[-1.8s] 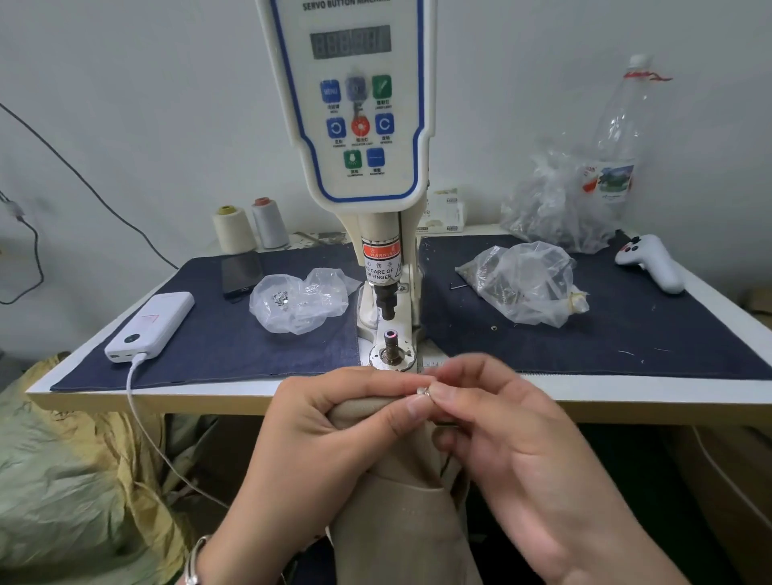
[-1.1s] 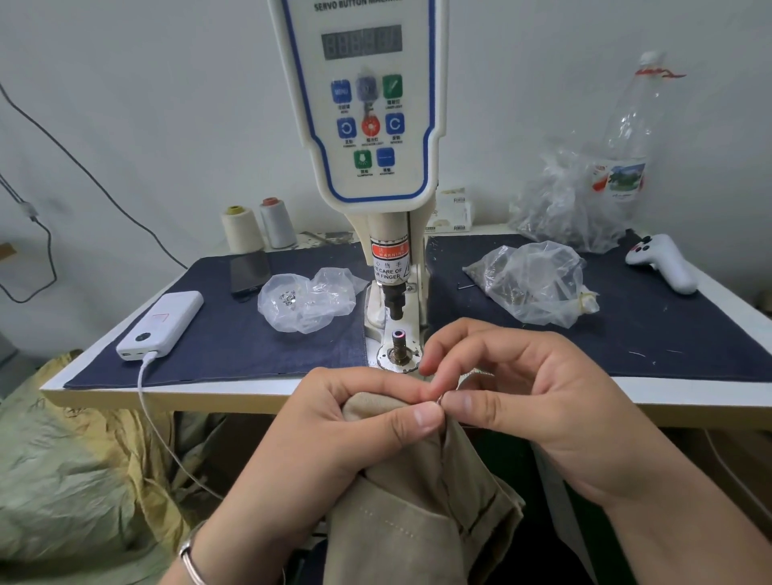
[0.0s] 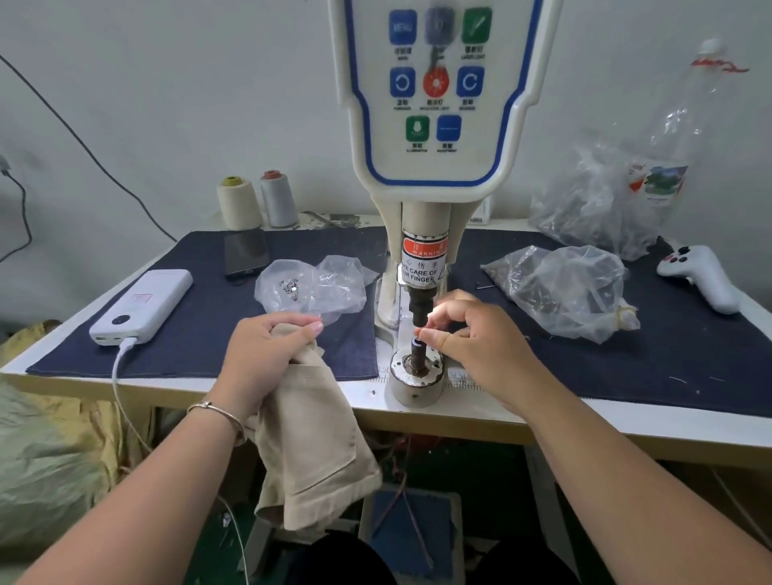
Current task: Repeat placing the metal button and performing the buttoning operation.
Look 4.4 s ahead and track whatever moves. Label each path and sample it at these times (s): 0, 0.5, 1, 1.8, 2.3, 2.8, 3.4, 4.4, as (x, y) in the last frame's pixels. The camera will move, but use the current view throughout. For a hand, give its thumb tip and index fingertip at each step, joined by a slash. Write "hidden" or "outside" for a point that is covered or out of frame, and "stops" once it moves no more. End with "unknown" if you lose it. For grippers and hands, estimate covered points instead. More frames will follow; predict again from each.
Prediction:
beige shorts: (308, 434) (310, 442) (309, 444) (310, 574) outside outside outside (492, 570)
left hand: (319, 323)/(321, 321) (319, 323)/(321, 323) (319, 321)/(321, 323) (383, 435)/(428, 403) outside (378, 553)/(492, 483) outside/(490, 518) (418, 523)/(484, 456)
right hand: (413, 329)/(422, 334) (415, 331)/(426, 335) (417, 331)/(421, 331) (386, 581)/(411, 381) outside (677, 569)/(549, 485) (562, 582)/(495, 477) (554, 497)/(508, 437)

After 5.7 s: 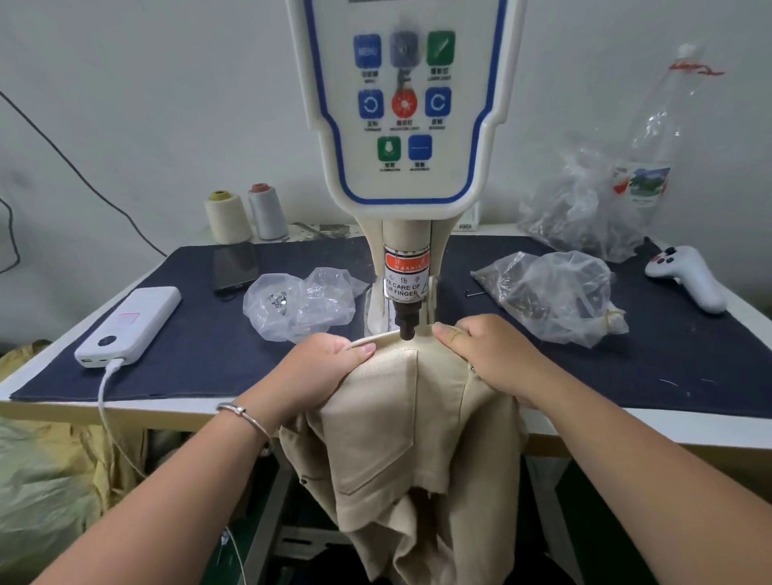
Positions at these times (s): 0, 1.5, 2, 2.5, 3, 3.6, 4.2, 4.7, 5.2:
beige shorts: (410, 446) (415, 434) (412, 442) (414, 443) (422, 453) (417, 452) (417, 461) stops
left hand: (371, 344)/(336, 364) (371, 335)/(348, 365) (379, 327)/(346, 360) (377, 340)/(349, 365) (378, 349)/(355, 373) (371, 343)/(348, 371) (375, 351)/(350, 373) stops
right hand: (430, 323)/(474, 346) (437, 314)/(474, 343) (429, 318)/(459, 350) (428, 323)/(468, 346) (427, 332)/(469, 358) stops

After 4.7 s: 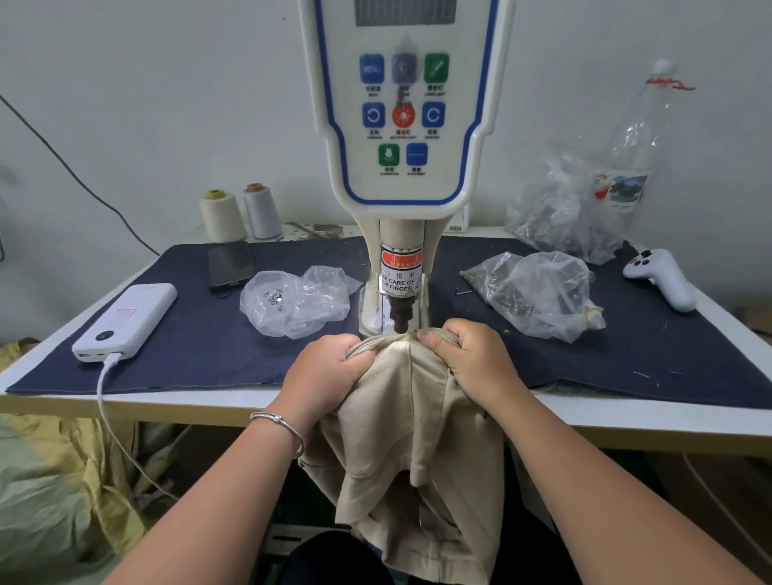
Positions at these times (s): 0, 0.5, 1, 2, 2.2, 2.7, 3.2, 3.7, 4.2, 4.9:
beige shorts: (410, 452) (408, 449) (408, 448) (406, 445) (404, 437) (413, 473) (460, 537) (494, 560) (470, 575) (558, 491)
left hand: (372, 350)/(347, 369) (369, 351)/(345, 367) (360, 347)/(340, 361) (368, 340)/(349, 365) (366, 331)/(349, 360) (378, 368)/(342, 384) (382, 418)/(348, 445) (317, 434)/(351, 438) (483, 422)/(503, 408) (216, 419)/(279, 357)
right hand: (419, 331)/(456, 356) (425, 325)/(456, 355) (437, 323)/(457, 354) (436, 320)/(459, 353) (431, 308)/(459, 341) (436, 354)/(438, 383) (515, 434)/(515, 432) (588, 363)/(546, 282) (556, 507)/(484, 427) outside

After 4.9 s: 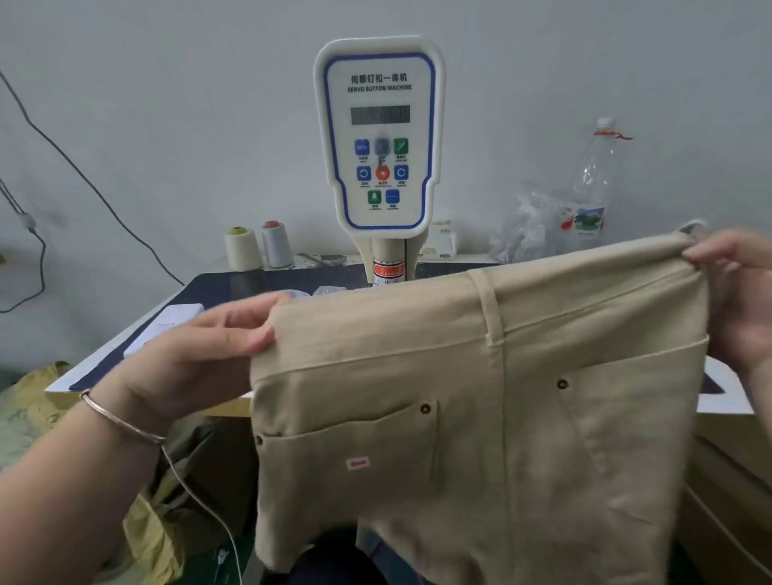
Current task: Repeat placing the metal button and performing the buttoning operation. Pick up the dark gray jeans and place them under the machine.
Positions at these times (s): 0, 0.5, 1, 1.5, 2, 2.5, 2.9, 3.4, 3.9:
beige shorts: (482, 404) (443, 408) outside hidden outside hidden hidden hidden hidden
left hand: (273, 343)/(302, 328) (318, 385)/(307, 344) (553, 417)/(592, 358) outside outside (504, 508)/(516, 522) outside outside unknown
right hand: (668, 250)/(669, 252) (642, 402)/(655, 374) unknown

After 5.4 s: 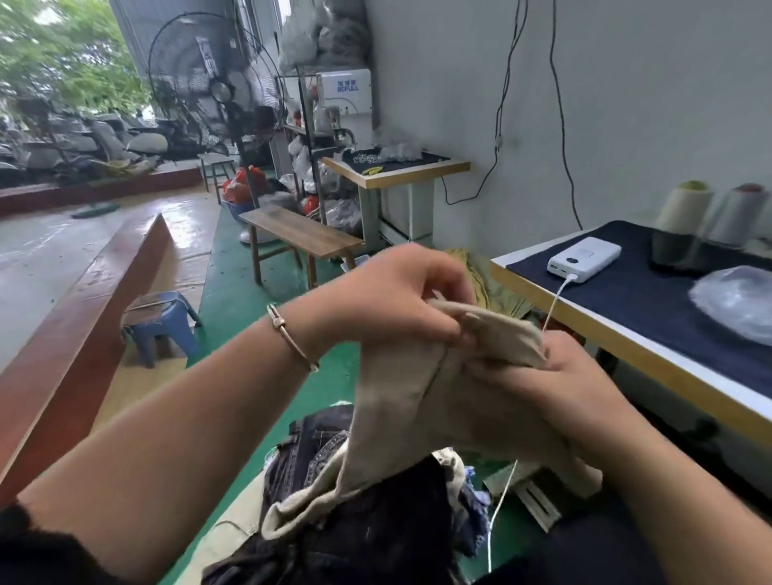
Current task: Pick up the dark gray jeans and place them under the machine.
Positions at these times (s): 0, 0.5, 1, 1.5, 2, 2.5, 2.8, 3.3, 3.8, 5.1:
beige shorts: (428, 404) outside hidden outside outside (749, 413) (737, 432) (737, 431) (745, 433) (727, 446)
left hand: (461, 339)/(471, 321) (589, 516)/(611, 507) outside outside outside outside outside outside outside outside/(769, 350)

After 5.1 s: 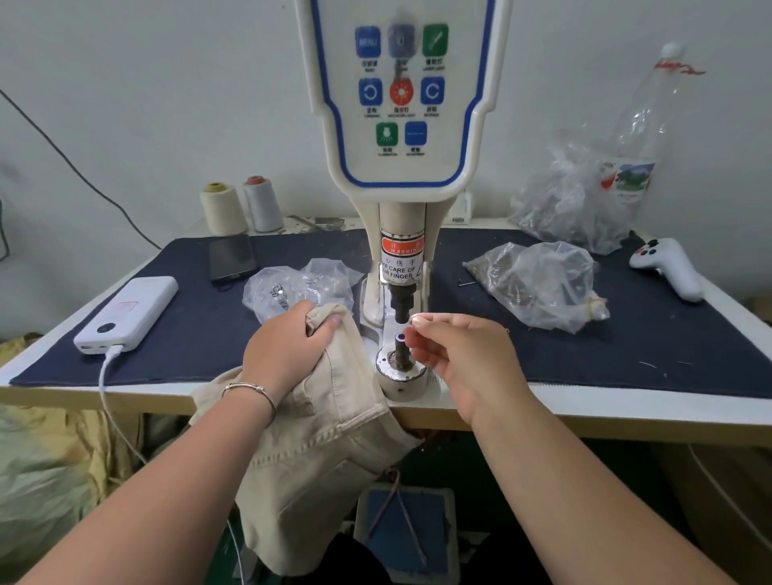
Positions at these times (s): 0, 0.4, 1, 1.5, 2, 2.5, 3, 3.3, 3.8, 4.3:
beige shorts: (316, 446) (314, 441) (311, 442) (312, 441) (313, 442) (314, 442) (282, 441) (264, 451) (256, 444) (264, 441)
left hand: (332, 309)/(309, 329) (331, 310)/(309, 326) (330, 308)/(310, 321) (332, 310)/(308, 330) (331, 309)/(311, 328) (331, 309)/(310, 321) (278, 320)/(251, 347) (252, 323)/(234, 352) (247, 322)/(226, 352) (247, 323)/(222, 351)
right hand: (415, 324)/(411, 321) (404, 325)/(404, 323) (412, 318)/(408, 312) (408, 326)/(407, 316) (411, 324)/(412, 310) (422, 327)/(423, 303) (314, 369)/(306, 366) (297, 275)/(283, 275) (290, 296)/(290, 281) (291, 294)/(287, 286)

